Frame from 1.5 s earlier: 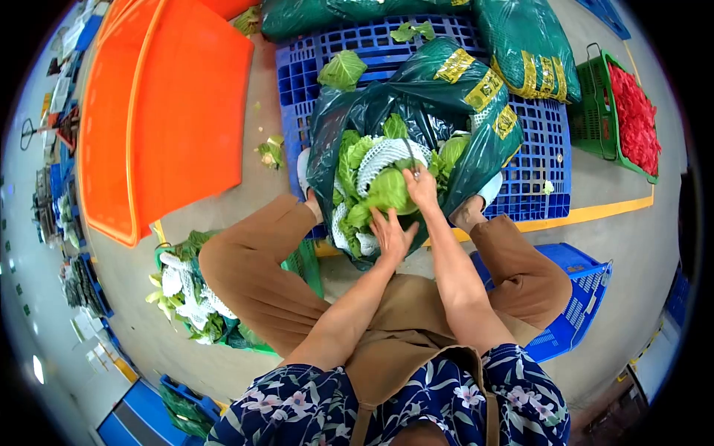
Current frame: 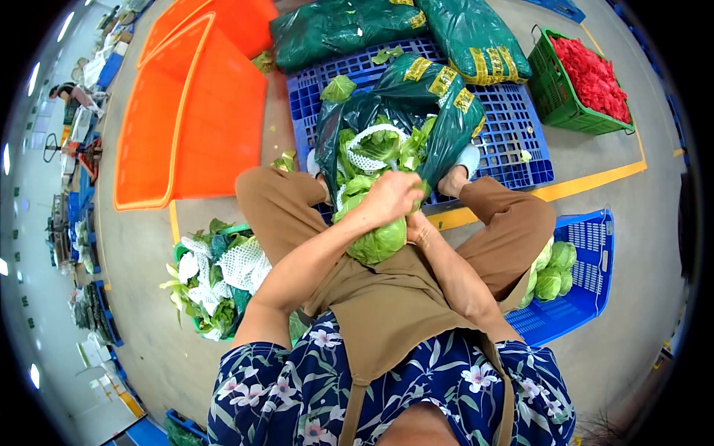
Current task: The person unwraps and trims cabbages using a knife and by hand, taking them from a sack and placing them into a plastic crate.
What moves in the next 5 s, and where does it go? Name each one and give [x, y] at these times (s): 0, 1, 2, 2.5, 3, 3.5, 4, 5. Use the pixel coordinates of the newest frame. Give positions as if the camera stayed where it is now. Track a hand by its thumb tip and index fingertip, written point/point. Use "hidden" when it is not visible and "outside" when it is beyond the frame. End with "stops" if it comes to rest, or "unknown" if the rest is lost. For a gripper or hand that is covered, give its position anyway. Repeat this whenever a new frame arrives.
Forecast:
pale green cabbage: [374, 229] [408, 210] [418, 275] [543, 316] [532, 293] stops
pale green cabbage: hidden hidden hidden hidden [428, 130] [425, 142] [434, 140] [374, 161]
curved knife: hidden hidden [475, 223] [547, 263] [582, 286] [415, 90] [436, 111] [391, 198]
outer cabbage leaf: hidden [418, 148] [368, 146] hidden hidden hidden hidden hidden
left hand: [420, 194]/[415, 191] [412, 140]/[408, 129] [387, 148]/[370, 143] [390, 166]/[381, 158] [417, 119]/[417, 114] [419, 138]/[419, 154] [415, 128]/[436, 143] [384, 165]/[372, 130]
right hand: [396, 196]/[381, 199] [433, 175]/[406, 173] [469, 236]/[437, 226] [561, 326]/[558, 310] [574, 279]/[570, 286] [414, 102]/[417, 108] [442, 122]/[441, 115] [381, 193]/[380, 190]

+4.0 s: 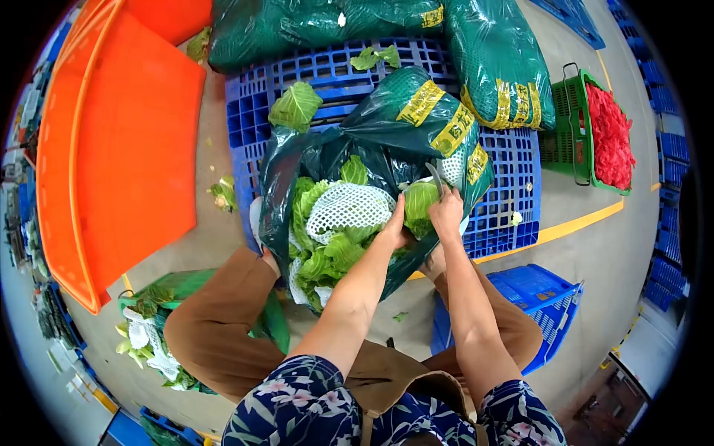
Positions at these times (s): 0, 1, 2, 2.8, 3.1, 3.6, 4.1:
pale green cabbage: [421, 207] [342, 264] [354, 265] [365, 250] [358, 254] [334, 202] [332, 207]
curved knife: [436, 181] [358, 292] [397, 221] [391, 187] [401, 188] [379, 220] [375, 221]
white foam net: hidden [350, 237] [350, 235] [324, 215] [383, 223] stops
left hand: [401, 194]/[423, 209] [357, 276]/[345, 222] [344, 273]/[326, 247] [357, 212]/[347, 201] [372, 249]/[356, 228] [320, 173]/[316, 183] [328, 171]/[317, 172]
right hand: [441, 200]/[441, 187] [346, 288]/[345, 279] [380, 238]/[389, 231] [378, 209]/[388, 202] [399, 205]/[402, 200] [347, 239]/[374, 223] [353, 242]/[375, 222]

